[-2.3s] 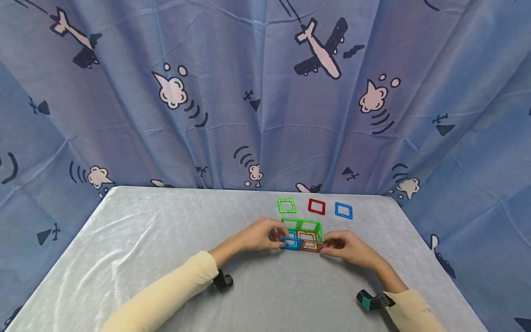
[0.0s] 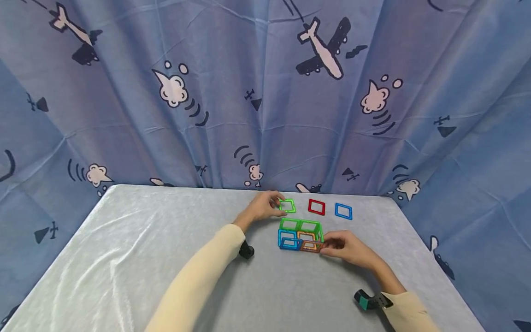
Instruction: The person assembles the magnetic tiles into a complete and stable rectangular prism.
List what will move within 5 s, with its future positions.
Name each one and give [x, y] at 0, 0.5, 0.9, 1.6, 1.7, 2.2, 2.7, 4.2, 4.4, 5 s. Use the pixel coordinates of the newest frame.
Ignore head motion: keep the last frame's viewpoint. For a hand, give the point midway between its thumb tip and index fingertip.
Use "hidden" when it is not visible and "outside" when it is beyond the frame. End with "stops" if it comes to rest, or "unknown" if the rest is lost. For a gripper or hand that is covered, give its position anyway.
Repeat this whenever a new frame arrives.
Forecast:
green square magnetic tile: [286, 206] [286, 206] [285, 206] [269, 198] [267, 198] [261, 202] [260, 207] [262, 228] [265, 228] [272, 231]
left hand: [294, 208] [297, 211] [294, 211] [278, 200] [274, 200] [269, 200] [267, 204] [271, 222] [274, 222] [281, 226]

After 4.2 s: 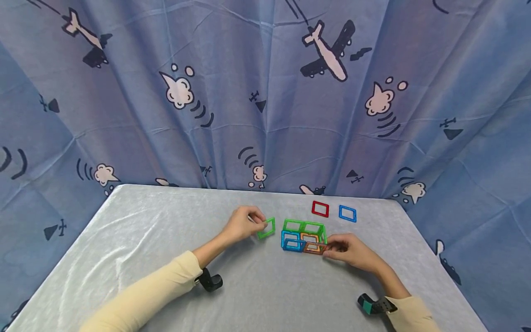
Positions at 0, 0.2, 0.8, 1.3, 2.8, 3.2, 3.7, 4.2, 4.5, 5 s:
green square magnetic tile: [265, 229] [268, 229] [275, 232] [279, 233] stops
left hand: [275, 223] [277, 223] [285, 228] [290, 230] [293, 229] stops

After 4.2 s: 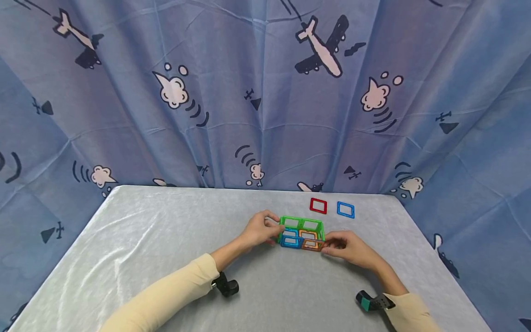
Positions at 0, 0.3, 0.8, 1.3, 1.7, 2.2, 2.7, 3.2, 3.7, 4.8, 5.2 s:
multicolored magnetic tile box: [301, 233] [301, 233] [301, 233] [301, 231] [299, 232] [281, 227] [274, 226] stops
green square magnetic tile: [279, 231] [279, 230] [278, 229] [279, 228] [276, 228] [260, 226] [253, 224] stops
left hand: [291, 225] [291, 224] [290, 223] [289, 222] [286, 221] [269, 218] stops
right hand: [329, 247] [330, 247] [329, 248] [328, 249] [325, 249] [310, 242] [302, 240] stops

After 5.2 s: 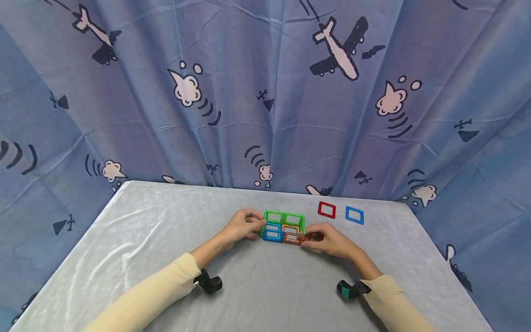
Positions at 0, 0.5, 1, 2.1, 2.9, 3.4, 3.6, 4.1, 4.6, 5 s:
blue square magnetic tile: [355, 215] [355, 215] [355, 215] [355, 215] [355, 215] [355, 215] [355, 215] [355, 215] [350, 218] [333, 217]
right hand: [309, 243] [315, 239] [334, 237] [355, 228] [369, 222] [363, 219] [362, 219] [365, 221] [362, 224] [345, 225]

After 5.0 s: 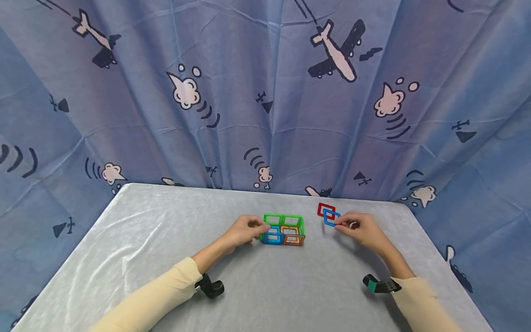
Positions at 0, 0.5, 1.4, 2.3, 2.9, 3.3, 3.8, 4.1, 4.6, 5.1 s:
blue square magnetic tile: [332, 219] [315, 221] [293, 222] stops
right hand: [344, 226] [327, 229] [306, 232] [305, 234] [306, 229] [314, 223] [316, 224] [317, 228] [307, 229] [306, 229]

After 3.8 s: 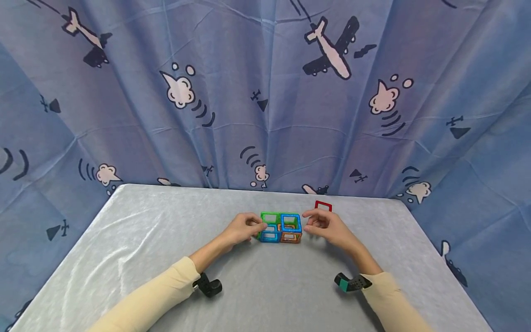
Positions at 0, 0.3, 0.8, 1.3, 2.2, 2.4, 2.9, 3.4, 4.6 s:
right hand: [313, 222] [313, 226] [304, 227] stops

